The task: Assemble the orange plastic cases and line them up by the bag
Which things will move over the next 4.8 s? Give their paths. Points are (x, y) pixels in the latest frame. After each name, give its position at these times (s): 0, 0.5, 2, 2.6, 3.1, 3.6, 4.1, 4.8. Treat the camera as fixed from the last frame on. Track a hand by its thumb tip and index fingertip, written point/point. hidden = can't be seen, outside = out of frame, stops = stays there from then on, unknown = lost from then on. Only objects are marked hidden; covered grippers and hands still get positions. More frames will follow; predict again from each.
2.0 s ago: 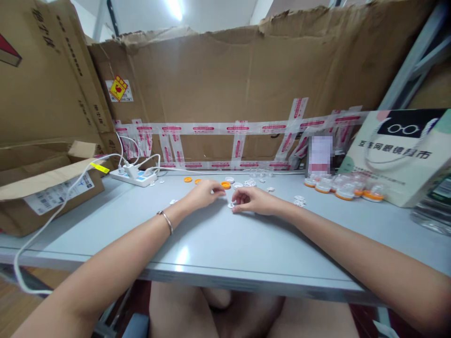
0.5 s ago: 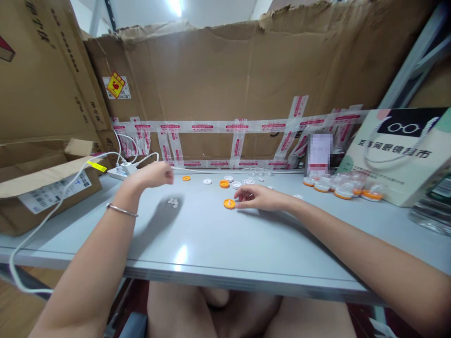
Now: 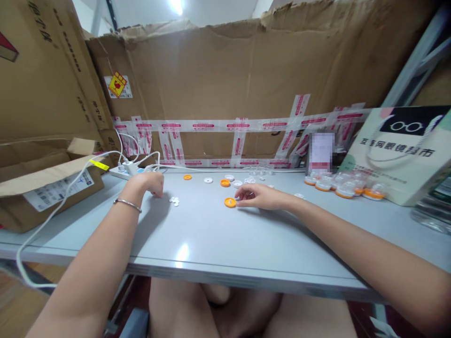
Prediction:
left hand: (160, 197)/(159, 197) (158, 196)/(158, 198) (226, 197)/(227, 198) (225, 200)/(227, 204) (226, 199)/(229, 199) (223, 199)/(231, 199) (221, 200)/(231, 202) (178, 195)/(180, 195)
right hand: (236, 206)/(236, 201) (232, 209)/(230, 200) (227, 204)/(224, 199) (227, 203)/(226, 199) (230, 200)/(227, 195) (230, 199)/(229, 197) (230, 200)/(231, 202) (230, 201)/(230, 189)

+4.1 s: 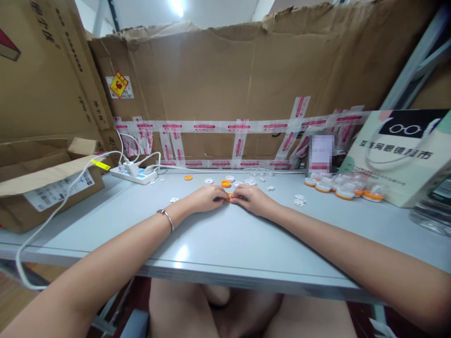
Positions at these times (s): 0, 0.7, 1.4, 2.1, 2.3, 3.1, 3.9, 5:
tiny white plastic insert: hidden (177, 198) (202, 183) (228, 191) (228, 191) (227, 196) hidden hidden
tiny white plastic insert: hidden hidden hidden hidden hidden (175, 199) (216, 182) (230, 197)
left hand: (222, 201)/(232, 203) (179, 195)/(181, 196) (203, 187)/(204, 187) (225, 195)/(228, 198) (225, 196)/(228, 200) (171, 201)/(173, 197) (216, 186)/(216, 183) (233, 202)/(231, 199)
right hand: (231, 200)/(233, 203) (231, 202)/(231, 189) (231, 201)/(230, 190) (230, 199)/(227, 191) (230, 200)/(229, 190) (230, 201)/(229, 193) (230, 193)/(229, 187) (235, 197)/(232, 201)

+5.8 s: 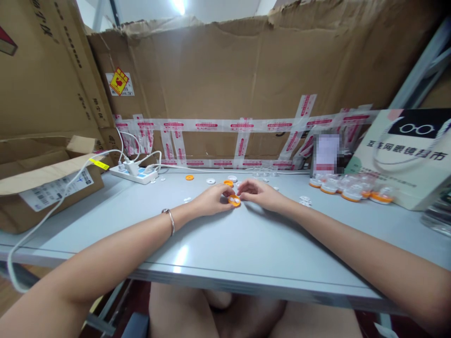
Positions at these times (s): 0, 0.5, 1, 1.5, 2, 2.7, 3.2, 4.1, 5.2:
orange round case base: (235, 202) (237, 204) (235, 206) (236, 205) (237, 204) (236, 193) (254, 172) (243, 182) (241, 186)
white round case housing: hidden hidden hidden hidden hidden hidden (248, 181) (232, 168) (226, 174)
left hand: (237, 206)/(236, 198) (238, 207)/(240, 199) (233, 205)/(233, 205) (232, 205)/(231, 206) (231, 208)/(235, 207) (233, 198)/(235, 194) (241, 187)/(245, 184) (230, 167)/(228, 168) (226, 172)/(230, 172)
right hand: (239, 198)/(239, 193) (239, 203)/(237, 193) (235, 206)/(235, 195) (237, 205)/(236, 195) (239, 203)/(239, 194) (238, 197)/(236, 186) (253, 177)/(254, 169) (244, 184)/(237, 177) (242, 186)/(236, 180)

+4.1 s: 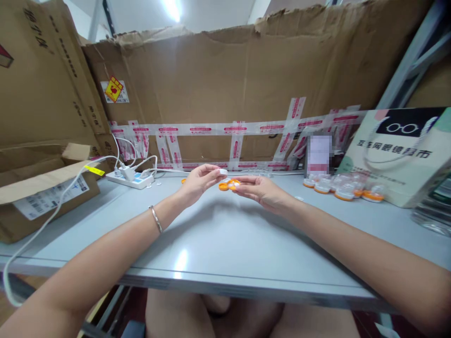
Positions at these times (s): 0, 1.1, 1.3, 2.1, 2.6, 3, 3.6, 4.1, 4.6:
white round case housing: (223, 172) (218, 178) (215, 178) (222, 181) (216, 182) (221, 183) (223, 188) stops
left hand: (221, 171)/(220, 172) (218, 176)/(222, 176) (215, 173)/(220, 168) (221, 180)/(224, 176) (221, 178)/(219, 183) (222, 180)/(226, 179) (225, 188)/(229, 189) (229, 192)/(231, 191) (229, 194)/(231, 188)
right hand: (235, 188)/(229, 181) (233, 190)/(228, 183) (232, 190)/(227, 184) (232, 194)/(225, 186) (231, 192)/(228, 184) (231, 194)/(227, 186) (229, 195)/(226, 187) stops

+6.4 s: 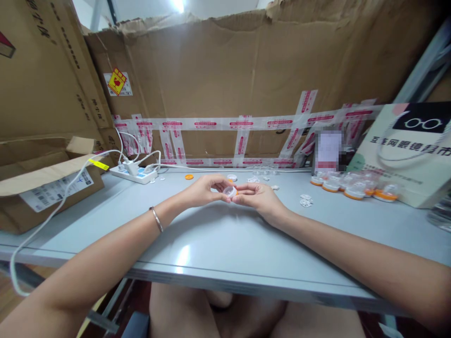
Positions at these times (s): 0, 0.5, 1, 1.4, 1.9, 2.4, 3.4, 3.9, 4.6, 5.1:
orange round case base: (235, 194) (230, 196) (230, 206) stops
white round case housing: (230, 192) (229, 192) (229, 199) (230, 205) stops
white perforated disc: hidden hidden hidden (304, 196) (284, 179) (236, 183) (231, 181) (235, 183) stops
small white perforated piece: hidden hidden hidden hidden hidden hidden (256, 183) (241, 184) stops
left hand: (232, 201)/(235, 190) (229, 191)/(236, 189) (233, 209)/(236, 200) (231, 215)/(235, 204) (234, 213)/(235, 199) (239, 187)/(236, 181) (234, 184)/(230, 181) (234, 187)/(233, 183) (233, 185)/(232, 181) (234, 187)/(234, 184)
right hand: (232, 199)/(233, 190) (233, 194)/(228, 193) (236, 201)/(239, 196) (301, 192)/(305, 191) (281, 185)/(282, 180) (236, 183)/(242, 182) (255, 186)/(256, 186) (243, 188)/(242, 183) (237, 183)/(240, 178) (237, 187)/(238, 182)

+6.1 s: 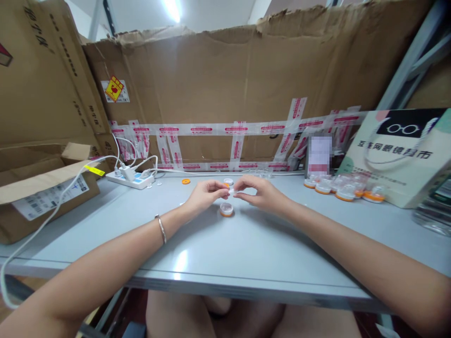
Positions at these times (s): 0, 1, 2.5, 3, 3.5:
right hand: (237, 193)/(238, 190) (241, 189)/(241, 180) (232, 190)/(232, 186) stops

